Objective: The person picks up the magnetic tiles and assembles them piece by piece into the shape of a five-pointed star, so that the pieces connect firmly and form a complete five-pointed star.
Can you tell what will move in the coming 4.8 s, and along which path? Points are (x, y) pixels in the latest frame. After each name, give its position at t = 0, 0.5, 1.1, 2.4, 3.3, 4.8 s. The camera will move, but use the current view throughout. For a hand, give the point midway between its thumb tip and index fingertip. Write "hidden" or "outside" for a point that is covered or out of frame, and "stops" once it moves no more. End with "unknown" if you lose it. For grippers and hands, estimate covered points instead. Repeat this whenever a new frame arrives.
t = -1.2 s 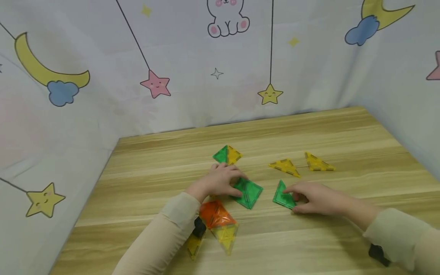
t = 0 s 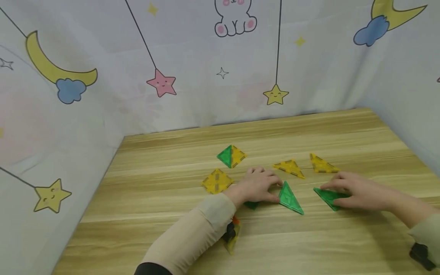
green triangle magnetic tile: (331, 198) (320, 197) (313, 196) (300, 201) stops
yellow triangle magnetic tile: (290, 167) (290, 167) (290, 167) (290, 167) (289, 167) (280, 170)
left hand: (277, 192) (279, 193) (275, 192) (280, 190) (273, 174) (271, 166)
right hand: (322, 196) (313, 197) (312, 194) (298, 193) (293, 177) (313, 164)

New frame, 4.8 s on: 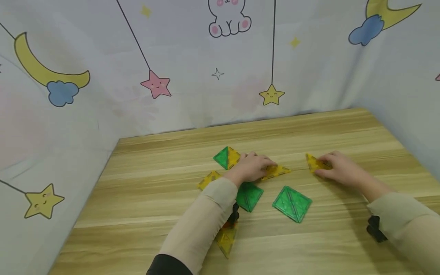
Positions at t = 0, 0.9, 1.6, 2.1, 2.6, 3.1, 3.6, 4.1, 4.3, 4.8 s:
yellow triangle magnetic tile: (276, 171) (264, 168) (263, 167) (265, 167) (271, 166) stops
yellow triangle magnetic tile: (316, 164) (302, 165) (299, 167) (292, 168) (279, 164) stops
yellow two-tile magnetic square: (210, 180) (210, 180) (210, 180) (210, 180) (210, 180) (210, 180) (214, 185) (210, 181) (203, 175) (194, 169)
green two-tile magnetic square: (248, 196) (248, 196) (248, 196) (248, 196) (248, 196) (248, 196) (248, 196) (245, 197) (244, 197) (244, 184)
left hand: (267, 168) (258, 169) (258, 168) (258, 167) (262, 168) (256, 167) (222, 177) (211, 181) (204, 175) (195, 169)
right hand: (309, 165) (297, 166) (299, 164) (290, 165) (280, 162) (277, 162) (263, 174) (243, 196) (241, 197) (241, 185)

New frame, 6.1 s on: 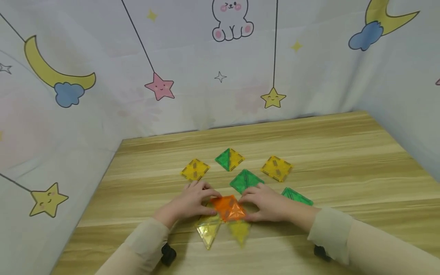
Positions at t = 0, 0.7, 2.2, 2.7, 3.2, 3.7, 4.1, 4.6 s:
left hand: (216, 204) (200, 218) (198, 219) (198, 219) (199, 218) (204, 212) (210, 207) (217, 198)
right hand: (237, 209) (243, 216) (239, 215) (239, 215) (231, 205) (223, 198) stops

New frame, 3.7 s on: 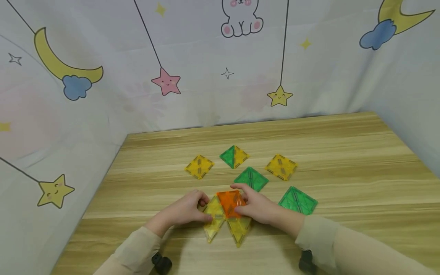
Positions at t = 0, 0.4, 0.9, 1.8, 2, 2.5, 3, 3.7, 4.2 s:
orange and yellow magnetic tile assembly: (227, 214) (227, 213) (228, 211) (226, 206) (225, 207) (226, 213) (228, 218) (231, 223) (231, 223)
left hand: (208, 208) (214, 203) (222, 194) (217, 195) (217, 196) (221, 205) (223, 210) (227, 210) (230, 182)
right hand: (228, 195) (227, 198) (230, 197) (228, 196) (227, 199) (226, 204) (229, 210) (234, 213) (250, 183)

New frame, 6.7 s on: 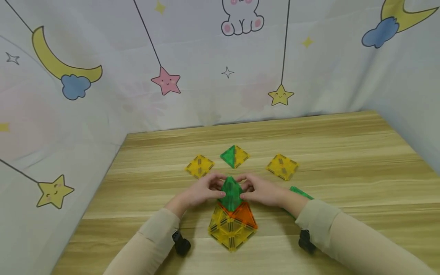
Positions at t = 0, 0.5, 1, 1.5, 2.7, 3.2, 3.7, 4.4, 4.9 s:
green triangle magnetic tile: (292, 189) (292, 189) (292, 189) (296, 204) (294, 212) (293, 213) (291, 212) (290, 209) (284, 209)
green triangle magnetic tile: (302, 193) (302, 193) (302, 193) (308, 203) (306, 211) (306, 212) (305, 212) (303, 208) (297, 209)
green two-tile magnetic square: (231, 193) (231, 195) (232, 193) (232, 185) stops
orange and yellow magnetic tile assembly: (232, 225) (232, 224) (233, 222) (232, 211) (226, 209) stops
left hand: (223, 184) (226, 195) (228, 203) (228, 196) (282, 204) (282, 205) (281, 205) (280, 204) (276, 200)
right hand: (233, 187) (234, 189) (257, 186) (291, 196) (292, 204) (292, 205) (292, 205) (293, 205) (289, 199)

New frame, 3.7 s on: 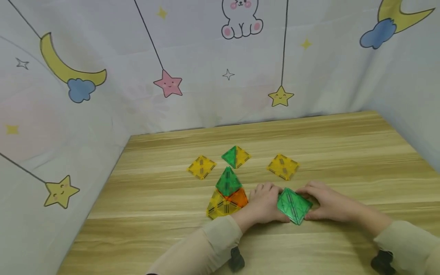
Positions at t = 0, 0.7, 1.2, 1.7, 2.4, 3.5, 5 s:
green triangle magnetic tile: (288, 205) (287, 205) (282, 203) (274, 199) (255, 189) (250, 189) (249, 183)
green triangle magnetic tile: (301, 205) (299, 202) (294, 202) (289, 201) (265, 196) (251, 198) (254, 191)
orange and yellow magnetic tile assembly: (226, 205) (226, 205) (226, 205) (226, 205) (226, 205) (229, 214) (231, 208)
left hand: (282, 204) (281, 203) (277, 199) (268, 187) (250, 176) (237, 196) (233, 192)
right hand: (292, 203) (293, 204) (289, 198) (280, 184) (259, 182) (251, 190) (280, 177)

